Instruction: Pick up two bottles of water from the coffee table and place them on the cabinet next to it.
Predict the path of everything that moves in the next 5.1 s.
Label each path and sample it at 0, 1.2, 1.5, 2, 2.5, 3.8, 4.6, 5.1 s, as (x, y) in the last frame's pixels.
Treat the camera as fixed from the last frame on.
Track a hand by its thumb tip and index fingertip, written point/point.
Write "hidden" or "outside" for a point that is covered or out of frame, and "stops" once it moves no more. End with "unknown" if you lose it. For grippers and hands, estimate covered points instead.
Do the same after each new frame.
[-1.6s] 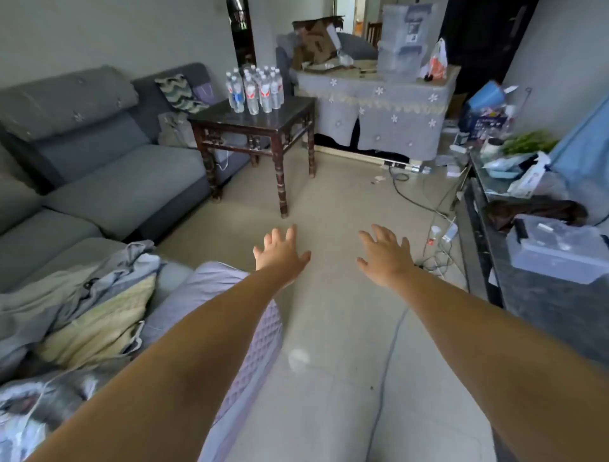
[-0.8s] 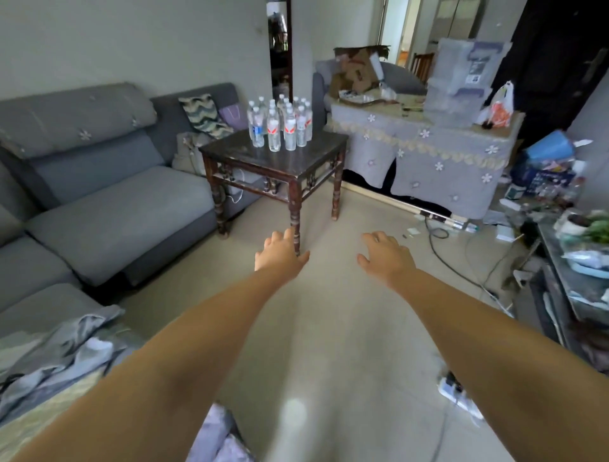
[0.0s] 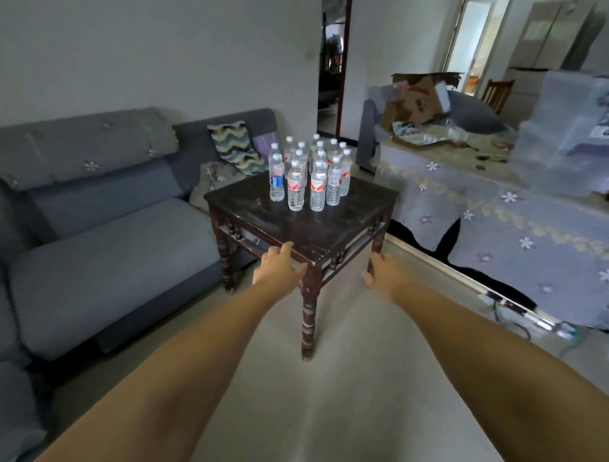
clear water bottle with red label: (296, 188) (296, 188) (294, 186) (293, 191) (301, 187) (542, 266) outside hidden
clear water bottle with red label: (318, 187) (318, 187) (318, 188) (313, 188) (329, 187) outside outside hidden
left hand: (305, 263)/(289, 242) (303, 190)/(284, 180) (306, 192)/(287, 186) (301, 188)/(287, 190) (309, 186)/(298, 184) (549, 272)/(549, 268) outside unknown
right hand: (363, 272)/(371, 260) (317, 193)/(324, 184) (311, 196)/(317, 188) (307, 192)/(313, 187) (321, 189)/(332, 184) (590, 299)/outside outside unknown

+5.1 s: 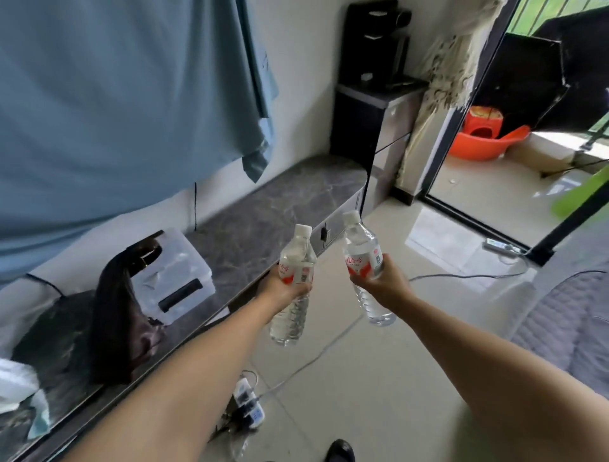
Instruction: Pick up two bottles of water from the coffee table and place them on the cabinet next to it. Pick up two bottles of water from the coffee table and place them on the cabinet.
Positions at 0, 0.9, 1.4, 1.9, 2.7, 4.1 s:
clear water bottle with red label: (293, 284) (335, 145) (329, 129) (317, 135) (316, 144) hidden
clear water bottle with red label: (366, 270) (380, 137) (361, 119) (333, 129) (327, 139) hidden
left hand: (311, 287)/(301, 276) (346, 144)/(335, 141) (338, 129)/(327, 132) (325, 137)/(315, 137) (323, 145)/(307, 147) (309, 131)/(291, 135)
right hand: (348, 274)/(367, 264) (369, 139)/(381, 140) (353, 122)/(361, 122) (328, 134)/(332, 130) (326, 146)/(330, 140) (304, 124)/(295, 127)

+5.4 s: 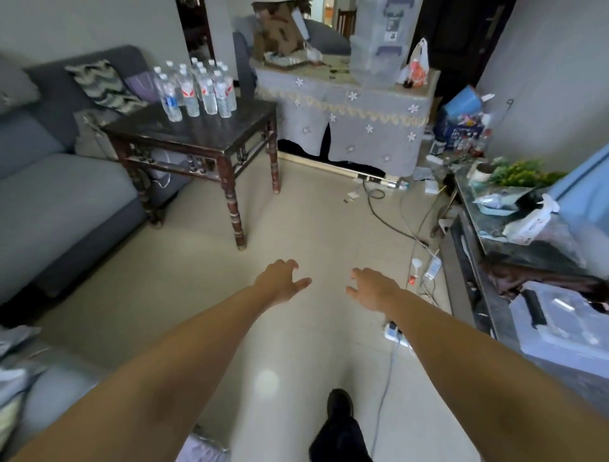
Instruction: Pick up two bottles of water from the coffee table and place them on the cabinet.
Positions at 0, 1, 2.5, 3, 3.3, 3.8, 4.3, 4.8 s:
clear water bottle with red label: (223, 96) (223, 96) (221, 92) (219, 94) (225, 95) (255, 80) (303, 83) (363, 112)
clear water bottle with red label: (229, 90) (229, 90) (229, 90) (227, 91) (236, 91) (276, 81) (326, 95) (379, 130)
left hand: (308, 279)/(295, 268) (241, 136)/(232, 137) (230, 97)/(215, 98) (227, 96)/(215, 98) (231, 93)/(220, 99) (261, 84)/(258, 87) (310, 93)/(311, 94) (369, 121)/(370, 126)
right hand: (347, 285)/(354, 276) (270, 139)/(274, 138) (237, 95)/(240, 91) (223, 96)/(228, 94) (233, 93)/(235, 93) (270, 82)/(275, 84) (319, 92)/(327, 98) (373, 127)/(382, 132)

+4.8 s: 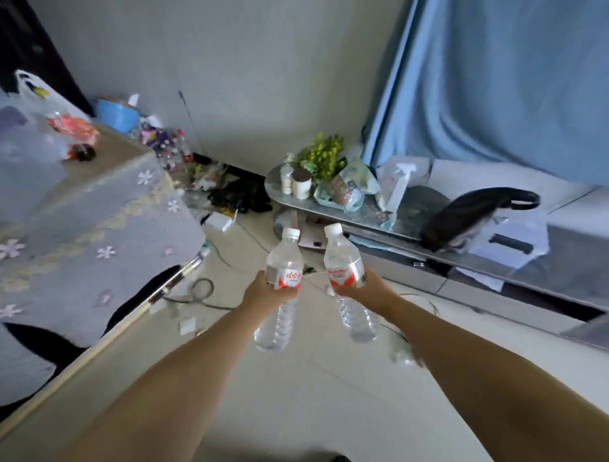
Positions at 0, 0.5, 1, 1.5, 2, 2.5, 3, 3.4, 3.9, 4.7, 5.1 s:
clear water bottle with red label: (280, 290) (507, 271) outside outside outside outside outside outside outside outside outside
clear water bottle with red label: (348, 283) (579, 309) outside outside outside outside outside outside outside outside outside
left hand: (302, 288)/(287, 284) (510, 287)/(487, 271) outside outside outside outside outside outside outside outside outside
right hand: (328, 287)/(335, 276) (543, 301)/(558, 294) outside outside outside outside outside outside outside outside outside

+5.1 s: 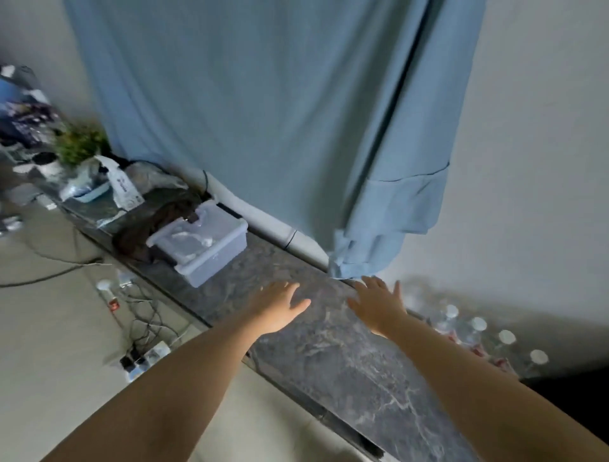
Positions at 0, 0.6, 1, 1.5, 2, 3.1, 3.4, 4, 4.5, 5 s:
left hand: (309, 298)/(296, 281) outside outside outside unknown
right hand: (348, 296)/(353, 284) outside/(14, 325) outside outside outside outside outside unknown

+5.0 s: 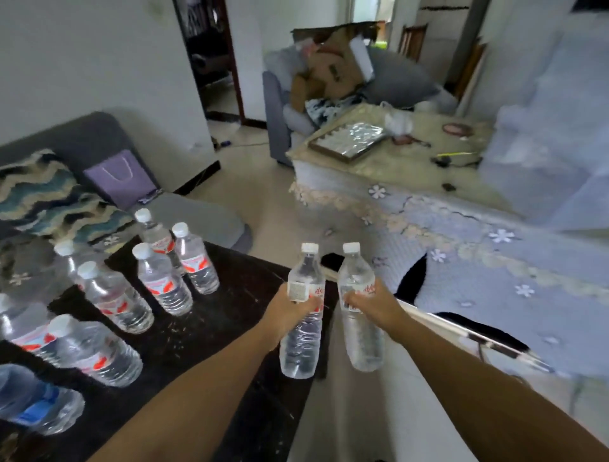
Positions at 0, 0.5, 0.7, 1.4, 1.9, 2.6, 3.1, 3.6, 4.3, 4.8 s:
clear water bottle with red label: (304, 311) (545, 419) outside hidden hidden hidden hidden hidden hidden hidden
clear water bottle with red label: (360, 307) outside outside hidden hidden hidden hidden hidden hidden hidden
left hand: (319, 301)/(316, 297) (608, 436)/(563, 400) outside unknown
right hand: (345, 297)/(346, 285) outside outside unknown

